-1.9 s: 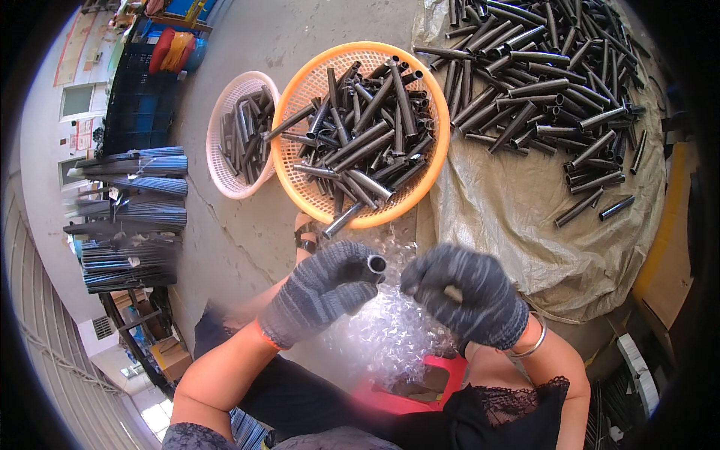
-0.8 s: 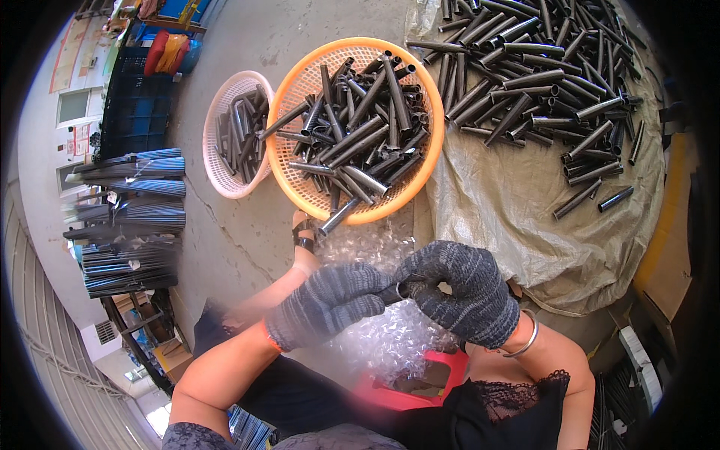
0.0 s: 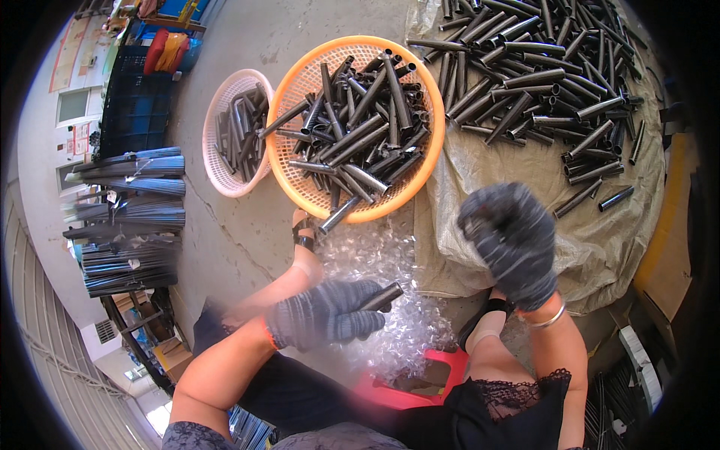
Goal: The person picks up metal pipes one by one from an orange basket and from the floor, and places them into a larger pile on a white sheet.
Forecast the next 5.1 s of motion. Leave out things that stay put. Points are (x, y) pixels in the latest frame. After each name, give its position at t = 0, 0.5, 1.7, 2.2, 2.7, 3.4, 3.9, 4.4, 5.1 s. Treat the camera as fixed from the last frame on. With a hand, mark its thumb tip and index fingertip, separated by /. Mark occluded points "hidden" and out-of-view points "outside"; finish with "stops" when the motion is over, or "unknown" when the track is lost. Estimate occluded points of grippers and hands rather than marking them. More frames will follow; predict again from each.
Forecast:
dark metal pipe: (374, 303) (371, 278) (377, 309) (379, 285) (383, 283) (385, 281) (381, 291) (354, 282) (386, 126)
left hand: (386, 321)/(392, 302) (374, 302)/(383, 275) (386, 316)/(400, 296) (384, 309)/(393, 280) (382, 312)/(387, 286) (392, 301)/(395, 280) (396, 315)/(402, 293) (374, 291)/(379, 273) (337, 247)/(333, 209)
right hand: (473, 227)/(478, 216) (440, 275)/(443, 268) (422, 275)/(416, 263) (427, 280)/(428, 269) (417, 289)/(412, 276) (416, 278)/(412, 267) (438, 267)/(435, 254) (502, 198)/(504, 193) (546, 204)/(549, 197)

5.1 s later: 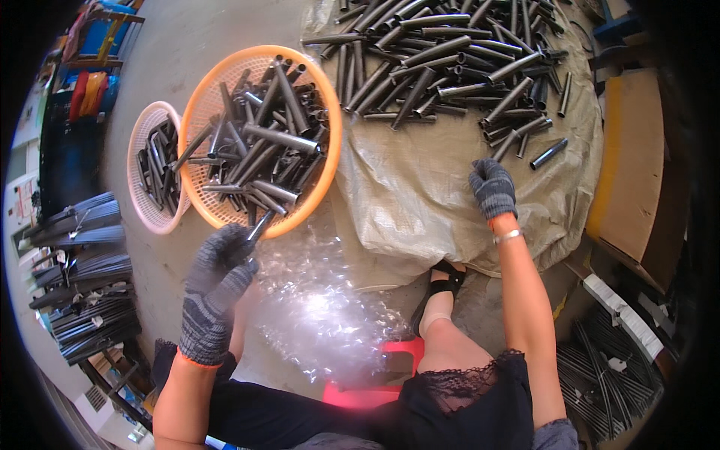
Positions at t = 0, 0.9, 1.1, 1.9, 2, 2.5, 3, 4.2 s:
dark metal pipe: (503, 148) (273, 284) (284, 297) (296, 301) (292, 301) (291, 314) (280, 292) (294, 172)
bluish metal pipe: (548, 154) (548, 154) (548, 154) (548, 154) (548, 154) (548, 154) (548, 154) (273, 218)
left hand: (247, 269)/(238, 232) (291, 310)/(292, 280) (300, 314)/(301, 287) (305, 318)/(310, 289) (308, 316)/(310, 288) (307, 340)/(317, 308) (297, 310)/(294, 289) (256, 278)/(251, 242)
right hand: (469, 174)/(471, 167) (319, 283)/(313, 273) (326, 284)/(313, 272) (327, 287)/(313, 272) (324, 288)/(311, 272) (348, 260)/(339, 252) (418, 183)/(420, 178) (367, 289)/(367, 284)

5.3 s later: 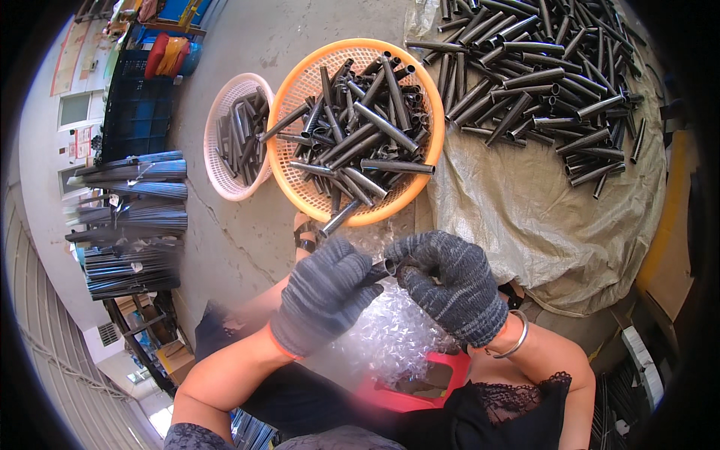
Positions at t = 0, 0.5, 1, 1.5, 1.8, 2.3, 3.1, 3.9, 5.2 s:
bluish metal pipe: (371, 273) (376, 279) (377, 282) (372, 279) (380, 289) (362, 312) (322, 197) (361, 134) (361, 134)
dark metal pipe: (509, 119) (509, 119) (509, 119) (509, 119) (509, 119) (509, 119) (509, 119) (442, 199) (374, 284)
left hand: (373, 288)/(367, 271) (368, 290)/(366, 278) (371, 292)/(370, 278) (371, 297)/(364, 272) (377, 311)/(384, 281) (373, 305)/(389, 296) (296, 231)/(298, 208) (353, 284)/(347, 233) (381, 302)/(370, 282)
right hand: (409, 273)/(404, 264) (403, 274)/(401, 267) (400, 275)/(397, 265) (407, 275)/(402, 264) (416, 267)/(411, 257) (495, 202)/(499, 195) (494, 198)/(495, 185) (487, 255)/(492, 254) (401, 284)/(396, 270)

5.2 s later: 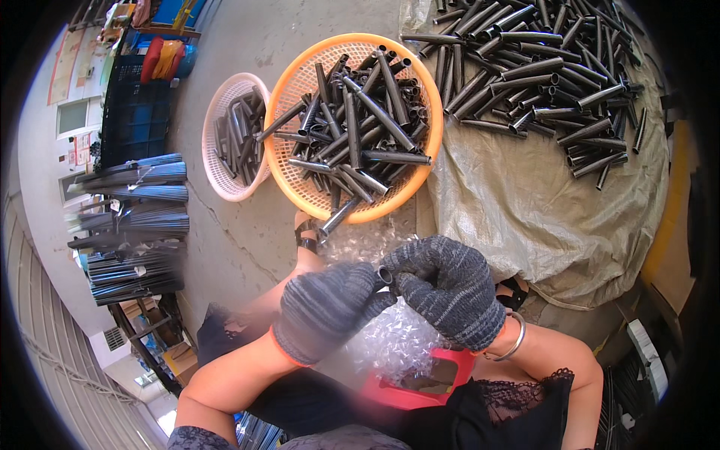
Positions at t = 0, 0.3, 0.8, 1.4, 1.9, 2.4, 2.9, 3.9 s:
dark metal pipe: (374, 283) (376, 288) (376, 296) (335, 283) (341, 139) (338, 109) stops
dark metal pipe: (493, 126) (493, 126) (493, 126) (493, 126) (491, 127) (495, 177) (357, 263) (373, 289)
left hand: (383, 301)/(370, 281) (381, 301)/(370, 281) (376, 320)/(386, 296) (357, 257)/(358, 241) (309, 241)/(310, 208) (339, 266)/(341, 228) (368, 276)/(372, 241) (377, 312)/(385, 289)
right hand: (402, 282)/(396, 268) (399, 278)/(395, 266) (410, 267)/(405, 253) (480, 204)/(477, 188) (494, 136)/(494, 124) (509, 188)/(509, 185) (405, 299)/(404, 292) (409, 284)/(396, 269)

